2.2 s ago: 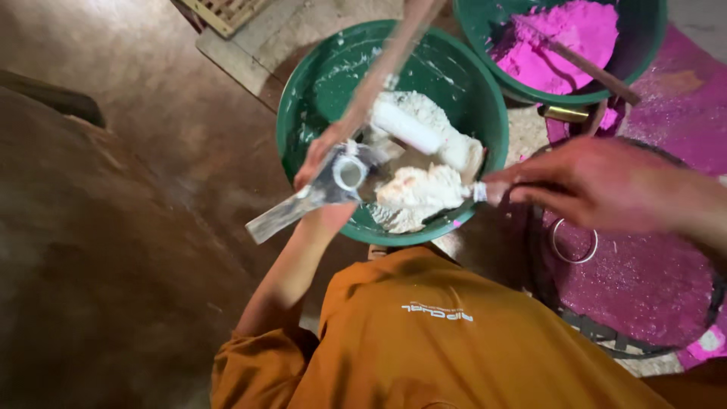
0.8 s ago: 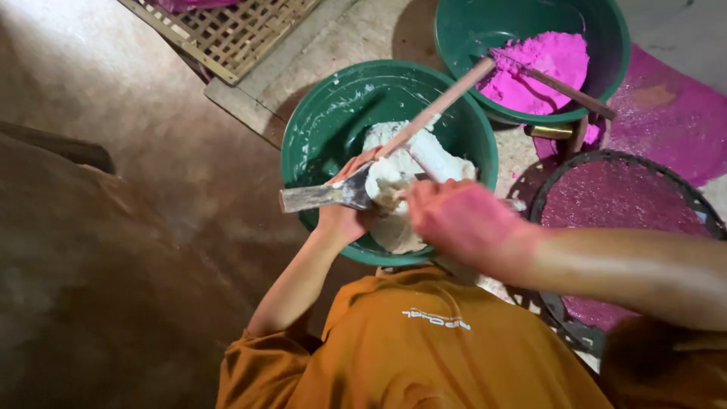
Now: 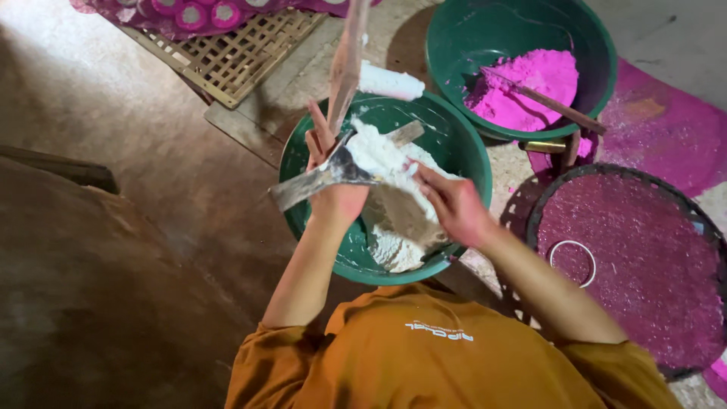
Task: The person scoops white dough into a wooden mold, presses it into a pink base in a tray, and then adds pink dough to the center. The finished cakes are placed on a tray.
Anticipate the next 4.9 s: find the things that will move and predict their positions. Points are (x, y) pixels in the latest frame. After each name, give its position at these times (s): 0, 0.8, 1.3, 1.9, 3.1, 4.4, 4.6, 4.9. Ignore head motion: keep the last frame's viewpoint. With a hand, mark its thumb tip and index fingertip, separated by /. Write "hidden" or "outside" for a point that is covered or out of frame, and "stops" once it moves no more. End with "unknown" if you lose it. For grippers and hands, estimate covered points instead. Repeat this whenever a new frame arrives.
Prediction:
wooden mold with brass barrel: (343, 167) (373, 193) (634, 321) (706, 343) (642, 285) outside outside outside
wooden plunger with white piston: (354, 75) (384, 99) outside outside (684, 282) outside outside outside
wooden-handled dough spatula: (411, 170) (413, 243) stops
thin white guide ring: (571, 265) (571, 265) (571, 265) (571, 265) (571, 265) outside outside outside
round black tray with pink mesh: (627, 270) (627, 270) (627, 270) (627, 270) (627, 270) (627, 270) (649, 304) (669, 309)
left hand: (373, 162)/(357, 131) (379, 200)/(386, 183) (682, 333)/(675, 328) outside (591, 205)/(602, 209) (633, 305)/(658, 236) (605, 232)/(599, 197) (588, 287)/(593, 252)
right hand: (421, 186)/(413, 156) (433, 210)/(436, 160) outside outside outside/(716, 355) outside outside outside

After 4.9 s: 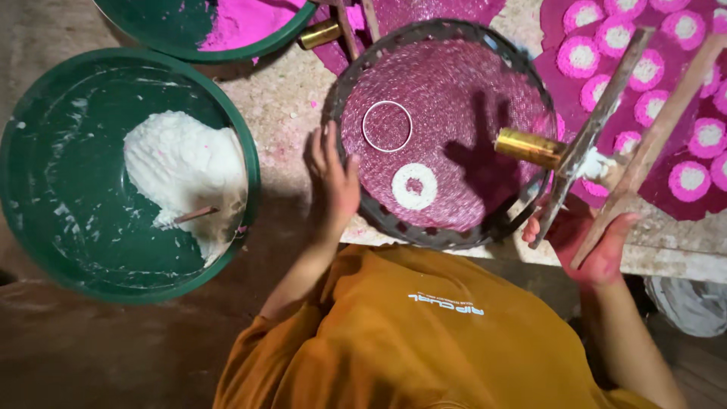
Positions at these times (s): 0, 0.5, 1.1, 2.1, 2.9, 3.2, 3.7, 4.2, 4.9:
wooden mold with brass barrel: (571, 157) (526, 148) (382, 147) (374, 152) (494, 124) (524, 128) (430, 286) (394, 381) (10, 309)
wooden plunger with white piston: (632, 173) (586, 154) (414, 130) (401, 137) (534, 132) (563, 136) (501, 320) (469, 395) outside
thin white guide ring: (387, 126) (389, 151) (386, 157) (386, 157) (390, 154) (394, 116) (382, 84) stops
left hand: (356, 162)/(337, 128) (393, 182)/(394, 168) (286, 72)/(314, 87) (297, 80)/(316, 96) (390, 184)/(387, 113) (398, 153)/(387, 74) (458, 289)/(497, 257) (393, 378)/(398, 351) (60, 279)/(47, 270)
right hand: (644, 218)/(543, 207) (612, 200)/(518, 191) (452, 147)/(469, 180) (429, 153)/(453, 180) (555, 169)/(508, 161) (581, 175)/(531, 165) (540, 344)/(572, 271) outside/(527, 351) (59, 200)/(3, 159)

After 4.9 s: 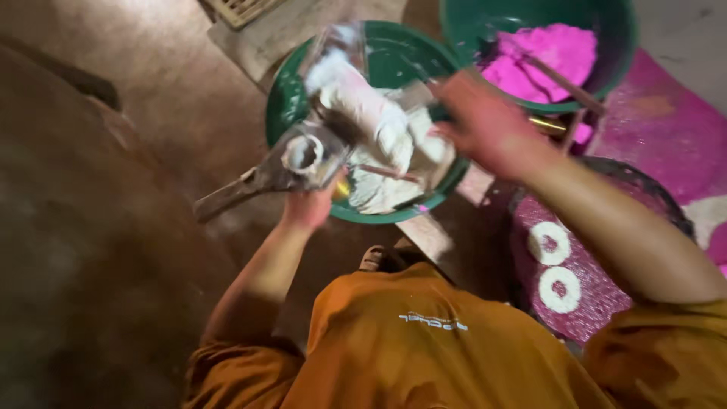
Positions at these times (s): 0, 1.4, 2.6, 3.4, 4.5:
wooden mold with brass barrel: (301, 159) (324, 167) (351, 144) (343, 96) (474, 232)
wooden plunger with white piston: (346, 85) (344, 106) (387, 82) (390, 43) (698, 255)
wooden-handled dough spatula: (383, 173) (466, 218) (453, 152) (462, 141) (357, 180)
left hand: (343, 169)/(342, 157) (348, 150)/(328, 123) (382, 129)/(371, 93) (368, 111)/(368, 76) (492, 222)/(515, 228)
right hand: (432, 136)/(432, 92) (493, 229)/(467, 209) (486, 184)/(469, 141) (478, 155)/(471, 132) (680, 278)/outside

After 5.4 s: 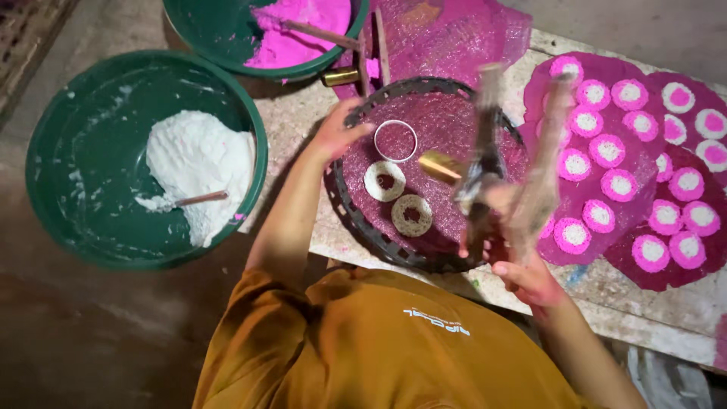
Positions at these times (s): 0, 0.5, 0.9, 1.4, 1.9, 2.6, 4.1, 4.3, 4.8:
wooden mold with brass barrel: (475, 182) (515, 180) (466, 176) (404, 180) (388, 171) (385, 170) (509, 183) (499, 182) (411, 165)
wooden plunger with white piston: (532, 199) (556, 205) (505, 189) (439, 160) (416, 158) (412, 161) (549, 196) (540, 194) (447, 156)
thin white guide ring: (395, 141) (395, 141) (394, 189) (382, 176) (382, 176) (382, 176) (394, 150) (391, 158) (370, 167)
round black tray with pink mesh: (429, 173) (441, 171) (432, 153) stops
left hand: (372, 132)/(368, 110) (364, 199)/(340, 165) (378, 196)/(388, 173) (357, 98)/(375, 94) (340, 101)/(355, 108) (341, 97)/(355, 106) (382, 172)/(387, 165) (377, 181)/(382, 177) (367, 94)/(399, 83)
right hand: (501, 273)/(480, 229) (505, 257)/(498, 222) (485, 239)/(469, 212) (475, 187)/(451, 219) (442, 178)/(445, 223) (443, 188)/(451, 224) (565, 227)/(513, 214) (553, 228)/(505, 210) (477, 183)/(463, 218)

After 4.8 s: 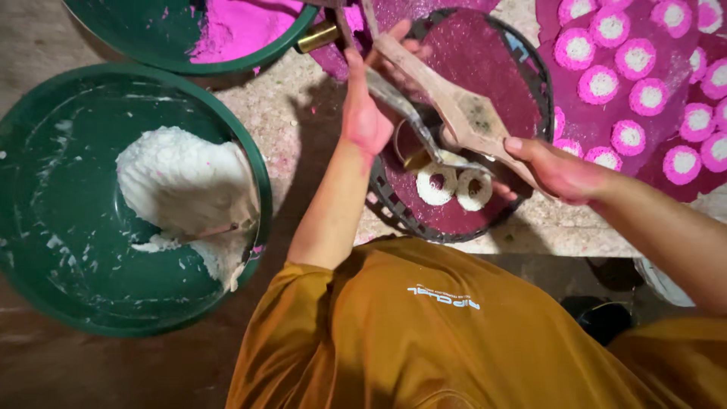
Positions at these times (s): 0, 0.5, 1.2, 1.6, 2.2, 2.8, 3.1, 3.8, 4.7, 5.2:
wooden mold with brass barrel: (429, 136) (499, 105) (406, 152) (380, 150) (378, 135) (507, 122) (563, 140) (508, 326) (114, 376) (27, 351)
wooden plunger with white piston: (471, 117) (560, 94) (432, 121) (403, 129) (397, 116) (543, 113) (604, 139) (564, 360) (51, 355) outside
wooden-handled dough spatula: (195, 236) (195, 236) (195, 236) (195, 236) (195, 236) (195, 236) (195, 236) (195, 236) (195, 236) (110, 239)
thin white guide ring: (416, 141) (416, 141) (416, 141) (416, 141) (416, 141) (390, 149) (392, 141) (368, 64) stops
round black tray with pink mesh: (457, 125) (436, 118) (342, 165) stops
left hand: (362, 65)/(395, 33) (346, 121)/(339, 103) (298, 62)/(334, 75) (276, 81)/(309, 98) (275, 57)/(305, 81) (392, 173)/(388, 102) (394, 173)/(386, 96) (508, 351)/(526, 319) outside/(160, 343) (30, 312)/outside
right hand: (510, 139)/(495, 180) (586, 131)/(546, 149) (470, 138)/(477, 181) (431, 143)/(448, 169) (426, 135)/(432, 130) (578, 141)/(537, 171) (621, 184)/(551, 180) (590, 318)/(614, 292) (26, 273)/outside (121, 264)/(93, 254)

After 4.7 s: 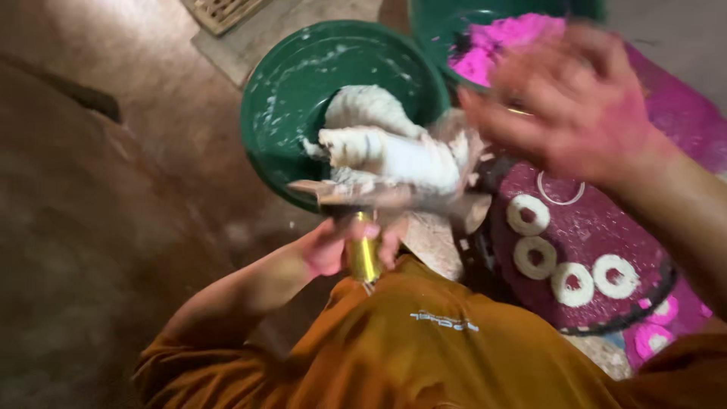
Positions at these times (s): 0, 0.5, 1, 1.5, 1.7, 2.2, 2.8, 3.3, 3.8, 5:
wooden mold with brass barrel: (363, 210) (281, 162) (282, 166) (283, 157) (312, 158) (352, 180) (330, 160) (336, 157) (324, 107) (488, 235)
wooden plunger with white piston: (437, 161) (288, 99) (284, 104) (286, 100) (326, 97) (401, 130) (378, 99) (383, 95) (348, 43) (672, 275)
wooden-handled dough spatula: (314, 149) (330, 146) (384, 151) (409, 208) (425, 196) (431, 159) (411, 143) (401, 148) (381, 163) hidden
left hand: (355, 233)/(389, 219) (308, 145)/(288, 129) (308, 151)/(285, 132) (312, 150)/(289, 130) (334, 148)/(311, 118) (387, 174)/(390, 155) (367, 152)/(366, 124) (361, 143)/(361, 117) (355, 104)/(338, 74) (508, 264)/(519, 237)
right hand: (494, 119)/(489, 107) (356, 167)/(346, 149) (418, 157)/(384, 153) (444, 213)/(414, 209) (472, 212)/(441, 202) (414, 175)/(406, 162) (464, 170)/(449, 151) (444, 172)/(436, 163) (411, 187)/(395, 157) (645, 286)/(686, 250)

